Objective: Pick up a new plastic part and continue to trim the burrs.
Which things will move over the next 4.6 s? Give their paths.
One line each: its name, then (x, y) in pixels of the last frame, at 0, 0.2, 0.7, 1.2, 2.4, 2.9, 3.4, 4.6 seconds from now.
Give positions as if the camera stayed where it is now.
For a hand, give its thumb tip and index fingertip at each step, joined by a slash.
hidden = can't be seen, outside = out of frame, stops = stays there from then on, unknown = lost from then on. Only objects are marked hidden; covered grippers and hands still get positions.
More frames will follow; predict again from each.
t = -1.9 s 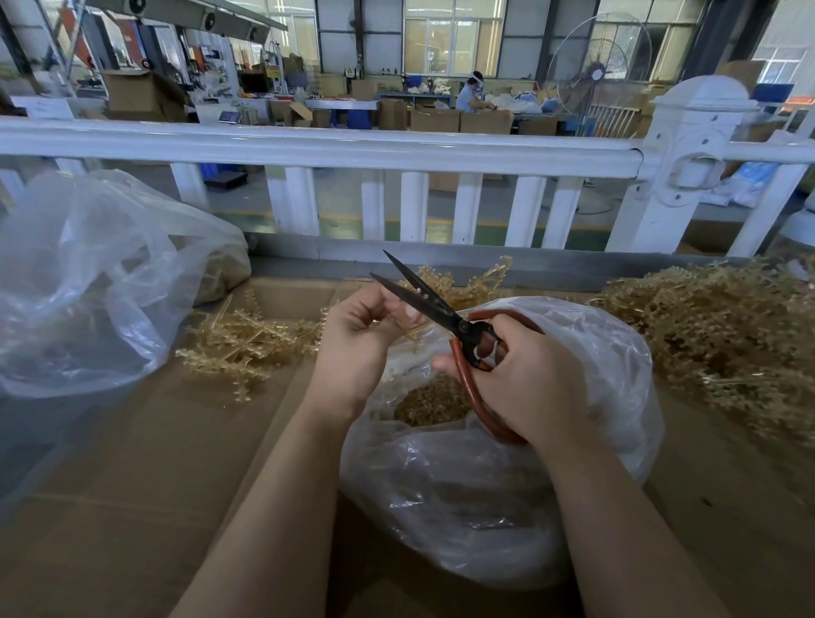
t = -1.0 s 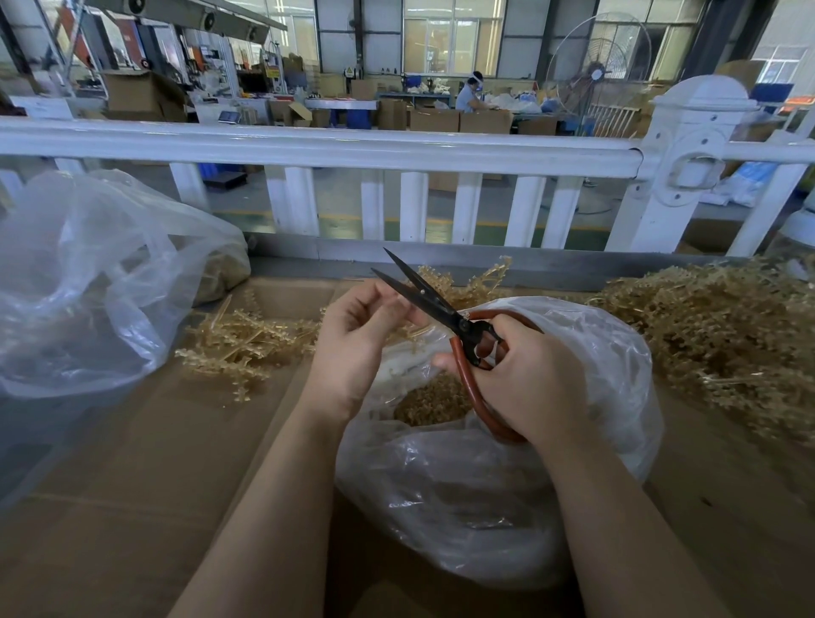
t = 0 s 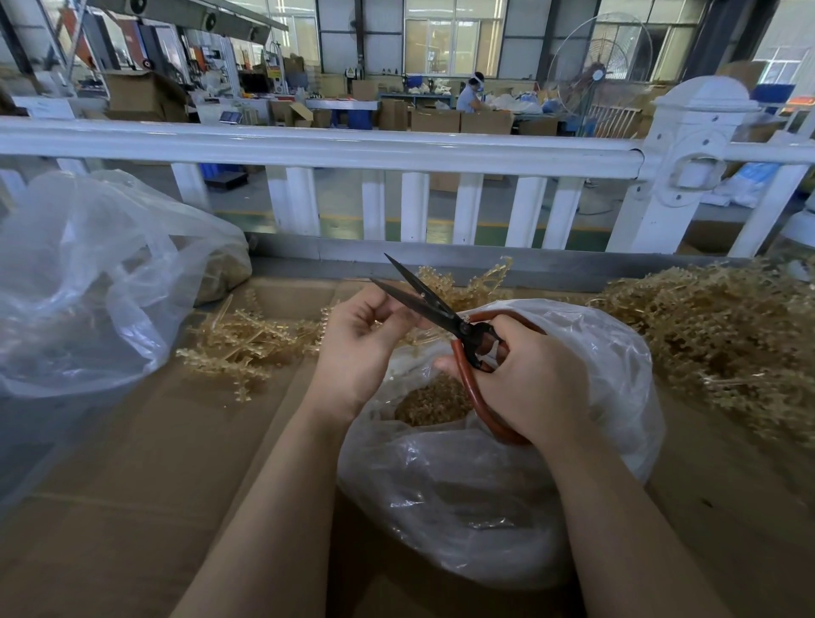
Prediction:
red-handled scissors: (466, 331) (466, 332) (463, 332) (464, 332) (529, 291) (526, 290) (494, 301) (466, 336)
gold plastic sprig: (413, 324) (413, 324) (412, 325) (412, 326) (434, 309) (430, 324) (408, 305) (373, 285)
left hand: (410, 312)/(422, 306) (409, 311)/(421, 305) (407, 310)/(418, 308) (405, 311)/(418, 308) (450, 329)/(454, 312) (463, 351)/(465, 355) (445, 315)/(447, 328) (406, 308)/(400, 305)
right hand: (438, 352)/(464, 339) (437, 353)/(467, 347) (439, 352)/(471, 352) (436, 353)/(473, 354) (486, 304)/(478, 324) (483, 303)/(477, 327) (454, 316)/(458, 329) (433, 361)/(454, 342)

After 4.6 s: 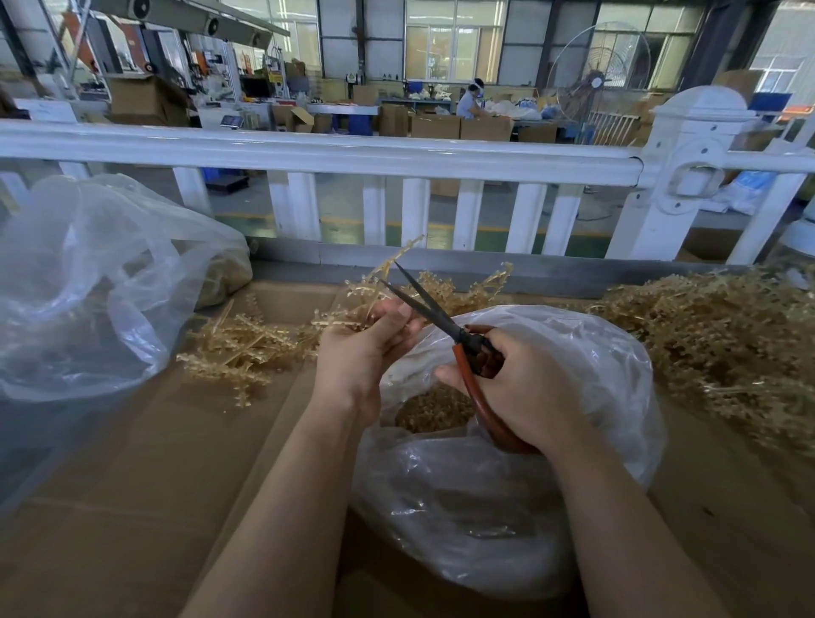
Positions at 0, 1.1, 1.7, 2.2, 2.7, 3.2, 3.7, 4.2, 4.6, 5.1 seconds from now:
gold plastic sprig: (374, 291) (377, 284) (376, 283) (385, 286) (371, 277) (397, 290) (394, 299) (398, 300) (403, 297) (405, 293)
left hand: (408, 313)/(402, 311) (415, 316)/(404, 309) (410, 315)/(406, 307) (412, 323)/(416, 317) (394, 293)/(399, 292) (416, 316)/(424, 309) (419, 312)/(421, 308) (414, 311)/(415, 316) (409, 309)/(406, 309) (404, 307)/(402, 301)
right hand: (434, 366)/(455, 347) (433, 366)/(452, 344) (436, 367)/(459, 351) (437, 366)/(466, 360) (439, 367)/(465, 357) (443, 359)/(471, 347) (439, 364)/(473, 356) (439, 363)/(474, 365) (445, 358)/(489, 368) (443, 359)/(479, 363)

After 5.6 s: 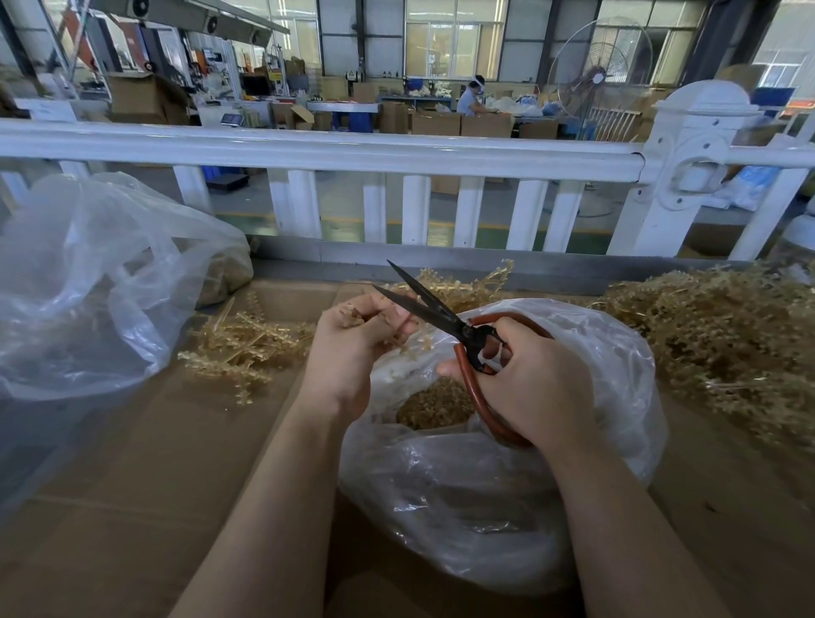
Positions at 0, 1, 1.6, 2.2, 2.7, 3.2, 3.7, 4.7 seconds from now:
red-handled scissors: (469, 335) (469, 335) (472, 336) (468, 337) (474, 335) (481, 318) (515, 296) (462, 341)
gold plastic sprig: (410, 312) (418, 326) (420, 328) (421, 328) (425, 326) (438, 326) (442, 311) (391, 288)
left hand: (406, 314)/(411, 315) (413, 317)/(418, 318) (406, 304)/(409, 317) (407, 318)/(416, 320) (415, 310)/(423, 311) (452, 324)/(445, 314) (456, 339)/(463, 341) (404, 299)/(406, 295)
right hand: (446, 363)/(472, 349) (441, 359)/(471, 353) (445, 360)/(474, 354) (436, 363)/(471, 358) (445, 358)/(472, 360) (450, 343)/(453, 347) (474, 317)/(474, 336) (429, 366)/(457, 347)

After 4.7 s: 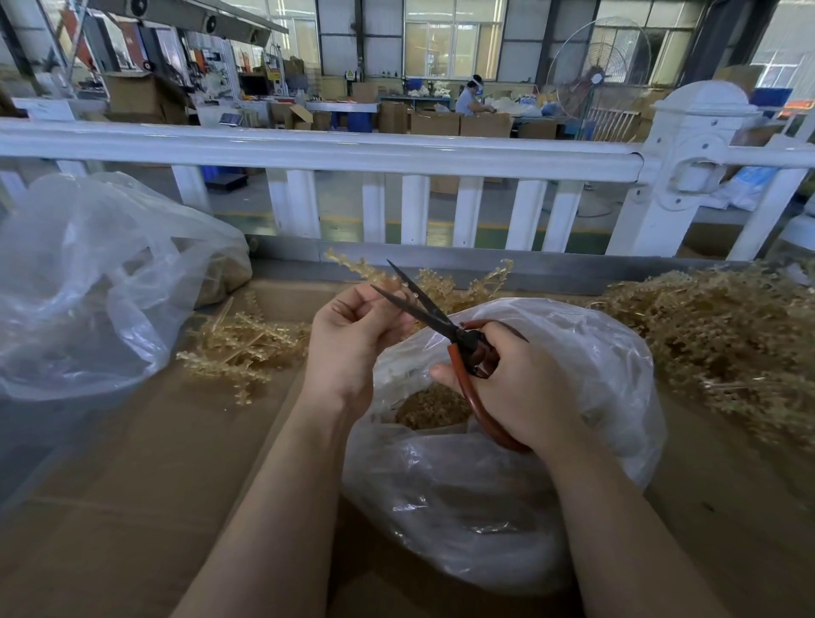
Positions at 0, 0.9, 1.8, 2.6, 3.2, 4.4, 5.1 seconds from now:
red-handled scissors: (462, 340) (461, 336) (463, 336) (461, 337) (463, 333) (478, 317) (479, 313)
gold plastic sprig: (391, 288) (387, 279) (392, 279) (389, 281) (397, 284) (425, 300) (435, 303)
left hand: (404, 298)/(406, 295) (406, 299)/(404, 293) (412, 306)/(411, 300) (406, 309)/(408, 304) (413, 312)/(416, 313) (441, 333)/(436, 331) (440, 319)/(438, 323)
right hand: (429, 366)/(457, 346) (430, 361)/(451, 338) (433, 360)/(455, 345) (431, 364)/(461, 353) (435, 360)/(467, 354) (445, 332)/(461, 341) (453, 338)/(460, 337)

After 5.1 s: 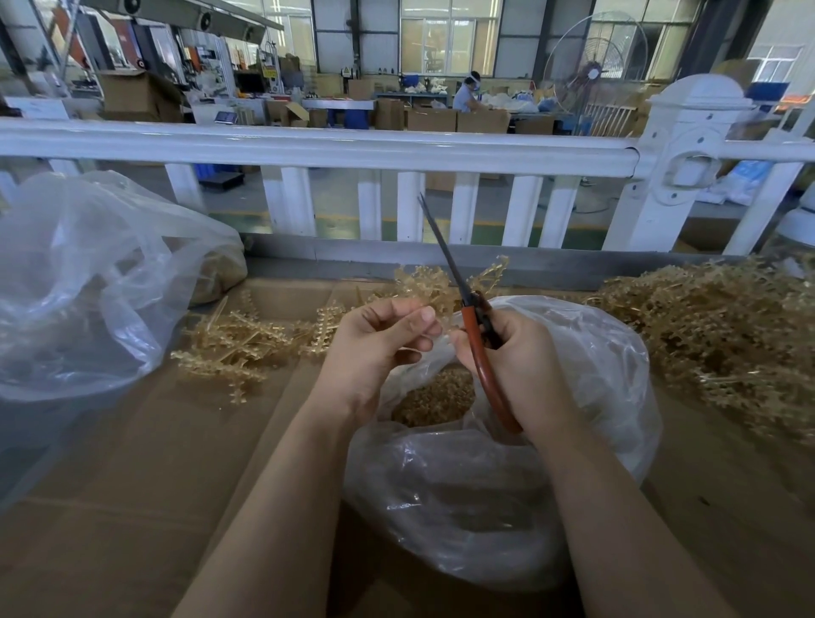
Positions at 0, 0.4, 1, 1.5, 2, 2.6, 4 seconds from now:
red-handled scissors: (472, 310) (458, 324) (456, 326) stops
left hand: (433, 316)/(431, 320) (415, 306)/(420, 320) (400, 297)/(405, 313) (401, 298)/(408, 304) (401, 298)/(407, 296) (396, 311)/(402, 303) (388, 292)/(400, 302)
right hand: (447, 336)/(454, 335) (421, 352)/(451, 336) (425, 356)/(461, 339) (421, 356)/(458, 344) (426, 354)/(474, 362) (424, 354)/(457, 334) (425, 359)/(459, 351)

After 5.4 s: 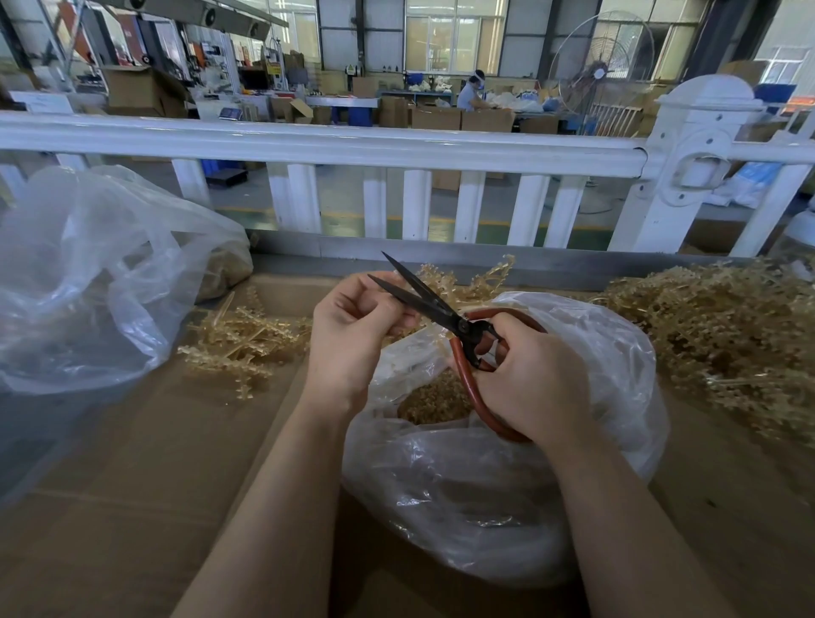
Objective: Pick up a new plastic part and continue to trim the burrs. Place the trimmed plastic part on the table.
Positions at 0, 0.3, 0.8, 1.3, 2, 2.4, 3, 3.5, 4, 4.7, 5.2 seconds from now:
red-handled scissors: (465, 329) (467, 329) (469, 330) (467, 328) (474, 321) (506, 299) (494, 305) (523, 291) (518, 294) (482, 321) (479, 324)
gold plastic sprig: (422, 312) (424, 314) (427, 316) (428, 319) (420, 313) (426, 303) (389, 319) (338, 330) (208, 335) (213, 365) (213, 365)
left hand: (397, 304)/(402, 289) (407, 312)/(415, 295) (412, 322)/(425, 304) (410, 318)/(420, 302) (393, 303)/(399, 301) (392, 295)/(395, 291) (355, 299)/(346, 294) (366, 302)/(349, 303) (210, 324)/(209, 314) (372, 345)/(357, 299) (358, 326)/(362, 321)
right hand: (445, 347)/(477, 351) (455, 346)/(475, 351) (457, 343)/(481, 359) (458, 348)/(487, 362) (462, 334)/(482, 353) (481, 312)/(486, 334) (460, 330)/(465, 341) (483, 317)/(488, 331) (484, 318)/(489, 346) (466, 330)/(480, 356) (464, 337)/(476, 354)

